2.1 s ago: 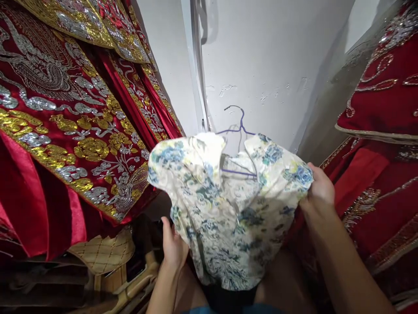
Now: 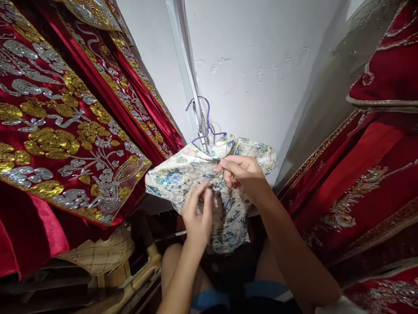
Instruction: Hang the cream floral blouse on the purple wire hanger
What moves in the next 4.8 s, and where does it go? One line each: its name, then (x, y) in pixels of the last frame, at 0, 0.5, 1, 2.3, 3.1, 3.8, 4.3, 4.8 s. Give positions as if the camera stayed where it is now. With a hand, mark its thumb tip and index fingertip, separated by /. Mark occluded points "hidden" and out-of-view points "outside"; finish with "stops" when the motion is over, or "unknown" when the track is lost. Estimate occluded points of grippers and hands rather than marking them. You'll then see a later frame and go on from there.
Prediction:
cream floral blouse: (212, 188) (209, 184) (220, 201) (202, 222) (212, 202) (217, 206) (231, 198) (220, 196)
purple wire hanger: (208, 138) (208, 138) (208, 138) (208, 138) (208, 138) (216, 148) (207, 142) (206, 144)
left hand: (209, 194)/(209, 181) (142, 151)/(148, 154) (165, 207)/(170, 207) (156, 222)/(159, 228) (142, 192)/(151, 180) (173, 162)/(177, 155) (167, 161)/(170, 156) (157, 172)/(161, 172)
right hand: (220, 162)/(217, 174) (222, 188)/(223, 199) (237, 219)/(239, 232) (215, 166)/(217, 170) (236, 168)/(247, 175) (259, 178)/(260, 146) unknown

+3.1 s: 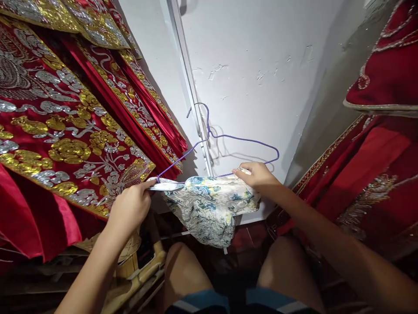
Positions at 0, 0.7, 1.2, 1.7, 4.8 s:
cream floral blouse: (209, 205) (212, 208) (227, 202) (217, 199) (200, 205)
purple wire hanger: (212, 152) (211, 153) (204, 147) (200, 149) (200, 149)
left hand: (145, 193)/(154, 182) (172, 165)/(177, 159) (167, 165)/(171, 160) (159, 175)/(163, 174) (206, 238)/(203, 225)
right hand: (233, 172)/(245, 179) (254, 183)/(257, 150) unknown

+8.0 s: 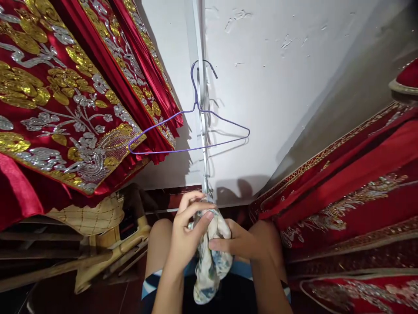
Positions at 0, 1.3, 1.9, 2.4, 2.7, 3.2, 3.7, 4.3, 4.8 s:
cream floral blouse: (210, 255) (203, 188) (215, 181) (217, 177) (226, 162) (167, 228) (213, 178) (203, 182) (188, 174)
purple wire hanger: (195, 126) (195, 126) (195, 126) (195, 126) (188, 105) (139, 175) (241, 103) (210, 118) (210, 118)
left hand: (213, 215)/(215, 207) (174, 140)/(179, 124) (151, 132)/(147, 127) (157, 144)/(159, 143) (156, 146)/(158, 146) (176, 157)/(171, 172) unknown
right hand: (206, 245)/(208, 241) (228, 165)/(237, 170) (264, 144)/(264, 149) unknown

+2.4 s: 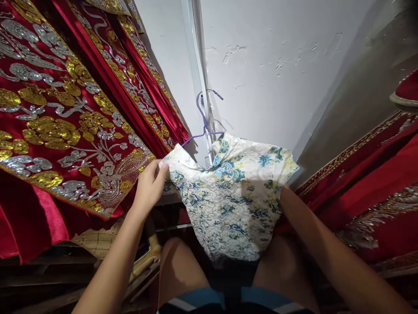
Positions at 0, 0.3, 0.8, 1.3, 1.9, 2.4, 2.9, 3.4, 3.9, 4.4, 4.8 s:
cream floral blouse: (227, 194) (235, 179) (181, 253) (223, 195) (213, 199) (198, 191) (220, 182) (215, 185) (207, 182) (215, 194) (236, 221)
purple wire hanger: (204, 140) (195, 130) (154, 200) (244, 123) (217, 142) stops
left hand: (168, 166)/(169, 164) (167, 168)/(169, 167) (187, 179)/(182, 192) unknown

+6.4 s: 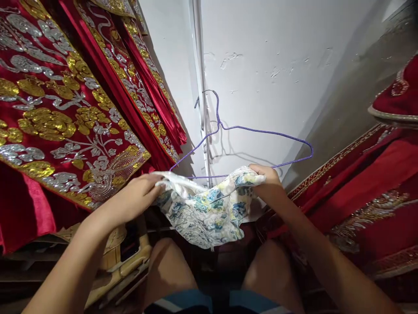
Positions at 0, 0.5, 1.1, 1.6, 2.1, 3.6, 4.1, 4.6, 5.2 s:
cream floral blouse: (206, 208) (208, 210) (199, 209) (226, 192) (212, 193) hidden hidden (190, 201) (211, 185)
purple wire hanger: (229, 148) (229, 148) (216, 152) (207, 139) (207, 139) hidden hidden (197, 144) (197, 144)
left hand: (169, 188)/(168, 188) (166, 155)/(173, 146) (171, 157)/(174, 158) (165, 153)/(170, 157) (149, 169)/(151, 166) unknown
right hand: (247, 179)/(253, 183) (238, 184)/(246, 189) (237, 188)/(240, 168) unknown

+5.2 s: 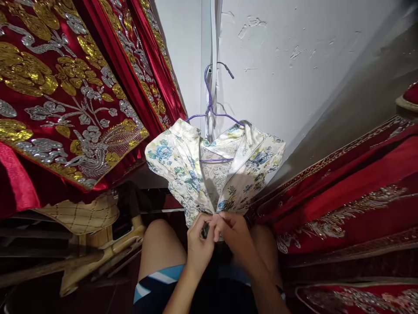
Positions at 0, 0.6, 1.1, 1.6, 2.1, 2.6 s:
cream floral blouse: (212, 170) (205, 169) (207, 166) (215, 178) (233, 209) (229, 230)
left hand: (214, 222)/(216, 230) (206, 192)/(210, 189) (165, 113)/(170, 117) unknown
right hand: (213, 216)/(211, 229) (217, 147)/(214, 160) (212, 166)/(212, 179) (226, 200)/(229, 217) (229, 240)/(226, 224) (258, 183)/(263, 181)

